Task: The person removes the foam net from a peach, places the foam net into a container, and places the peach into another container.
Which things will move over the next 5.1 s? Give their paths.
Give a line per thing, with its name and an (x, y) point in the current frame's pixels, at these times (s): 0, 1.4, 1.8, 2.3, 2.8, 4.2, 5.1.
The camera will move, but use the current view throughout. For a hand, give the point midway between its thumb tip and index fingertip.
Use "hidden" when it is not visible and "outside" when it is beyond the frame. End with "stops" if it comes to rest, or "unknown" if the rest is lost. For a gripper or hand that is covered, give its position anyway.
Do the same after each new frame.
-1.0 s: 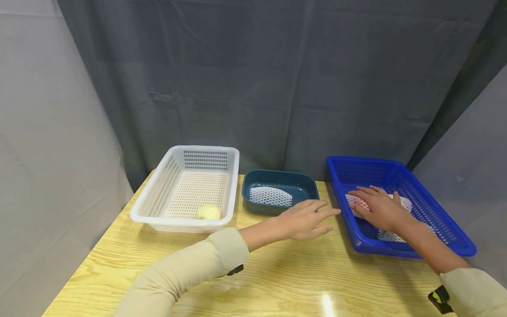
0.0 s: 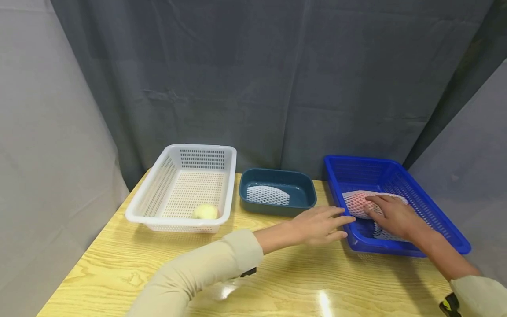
pale yellow peach: (404, 227) (404, 227) (397, 225) (397, 224) (397, 223) (406, 213) (401, 205)
white foam net: (387, 233) (387, 233) (391, 220) (394, 219) (393, 218) (414, 208) (421, 200)
left hand: (355, 226) (371, 233) (375, 236) unknown
right hand: (369, 204) (389, 225) (393, 226) (395, 227) (394, 226) (400, 213) (393, 205)

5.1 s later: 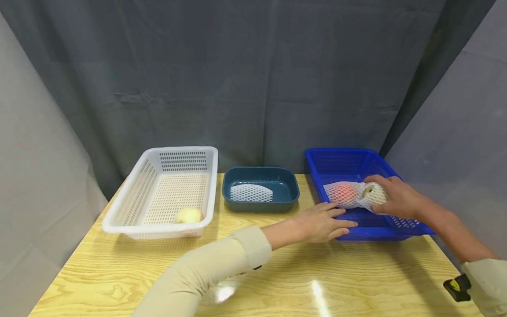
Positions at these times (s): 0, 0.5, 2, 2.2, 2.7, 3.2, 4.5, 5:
pale yellow peach: (374, 195) (369, 194) (326, 188) (321, 190) (308, 194) (300, 200) (279, 218) (273, 223)
white foam net: (373, 196) (368, 196) (325, 189) (320, 191) (307, 195) (300, 201) (278, 219) (273, 224)
left hand: (357, 226) (352, 218) (298, 191) (294, 190) (287, 194) (281, 198) (268, 209) (265, 212)
right hand: (370, 195) (366, 194) (326, 188) (321, 190) (309, 193) (301, 200) (281, 216) (276, 222)

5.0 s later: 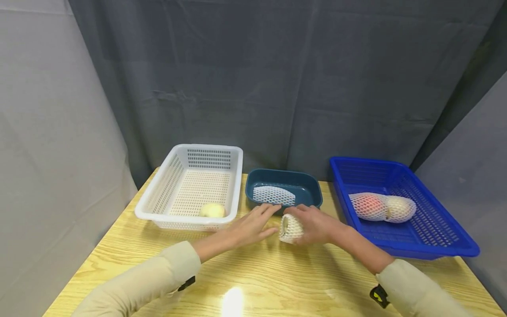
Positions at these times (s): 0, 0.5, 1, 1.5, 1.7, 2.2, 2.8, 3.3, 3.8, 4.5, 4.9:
left hand: (286, 216) (281, 220) (279, 223) (279, 224) (278, 224) (273, 225) (262, 225) (262, 225) (266, 224) (272, 221) (274, 215)
right hand: (296, 226) (292, 230) (287, 230) (289, 227) (289, 226) (296, 222) (314, 225) (317, 227) (306, 223) (289, 224) (291, 224)

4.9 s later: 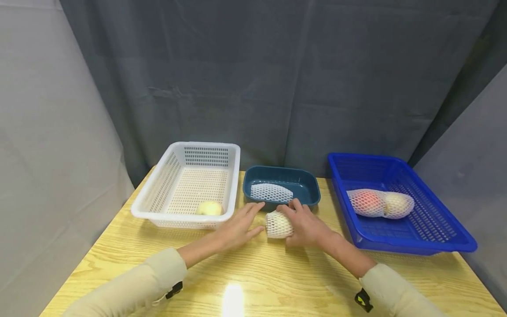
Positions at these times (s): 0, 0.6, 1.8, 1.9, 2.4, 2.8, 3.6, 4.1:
pale yellow peach: (281, 224) (284, 214) (280, 214) (279, 214) (274, 207) (268, 203) (244, 192) (230, 190)
white foam net: (280, 225) (283, 214) (282, 216) (282, 215) (282, 209) (286, 201) (288, 178) (290, 179)
left hand: (271, 213) (277, 208) (283, 213) (283, 212) (282, 206) (279, 203) (253, 193) (239, 189)
right hand: (289, 222) (293, 213) (289, 213) (289, 212) (290, 205) (298, 196) (306, 181) (307, 181)

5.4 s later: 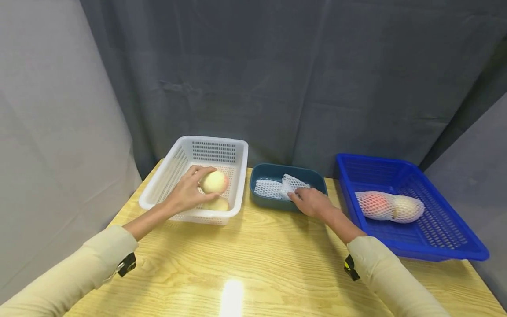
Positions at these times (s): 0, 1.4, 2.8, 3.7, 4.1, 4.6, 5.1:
pale yellow peach: (215, 183) (200, 184) (192, 196) (194, 200) stops
left hand: (225, 182) (211, 183) (204, 194) stops
right hand: (298, 193) (271, 184) (236, 205) (234, 208) stops

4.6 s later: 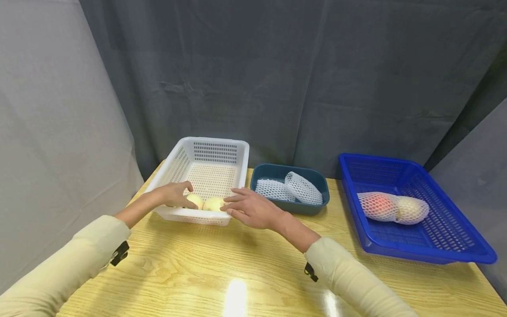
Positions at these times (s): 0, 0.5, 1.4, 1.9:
left hand: (204, 198) (203, 197) (208, 186) (224, 171)
right hand: (234, 209) (234, 209) (241, 200) (260, 190)

